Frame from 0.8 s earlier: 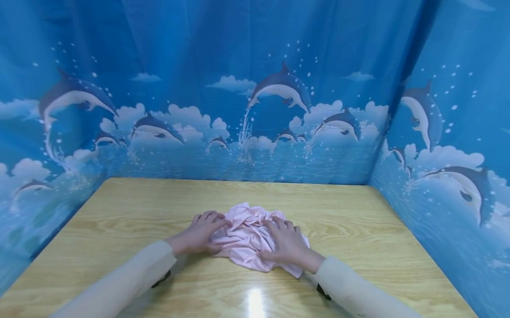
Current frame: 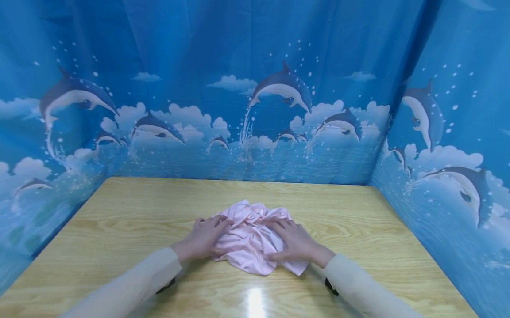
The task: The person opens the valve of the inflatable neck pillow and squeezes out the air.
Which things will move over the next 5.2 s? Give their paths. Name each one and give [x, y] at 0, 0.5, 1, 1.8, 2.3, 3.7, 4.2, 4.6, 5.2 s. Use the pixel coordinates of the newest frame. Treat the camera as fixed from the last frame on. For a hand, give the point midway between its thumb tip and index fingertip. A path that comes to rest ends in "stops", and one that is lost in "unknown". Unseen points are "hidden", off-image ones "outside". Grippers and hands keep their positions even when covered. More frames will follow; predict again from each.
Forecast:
left hand: [232, 236] [221, 236] [227, 231] [225, 239] [216, 236] [216, 240] stops
right hand: [262, 239] [273, 240] [270, 235] [275, 236] [281, 235] [282, 241] [289, 226] [291, 224] [296, 218]

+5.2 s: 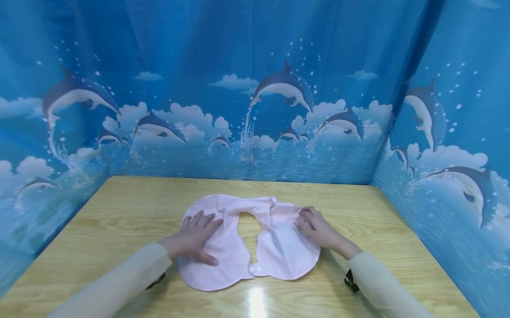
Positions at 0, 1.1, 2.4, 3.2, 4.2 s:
right hand: [297, 218] [310, 208] [279, 242] [282, 211] unknown

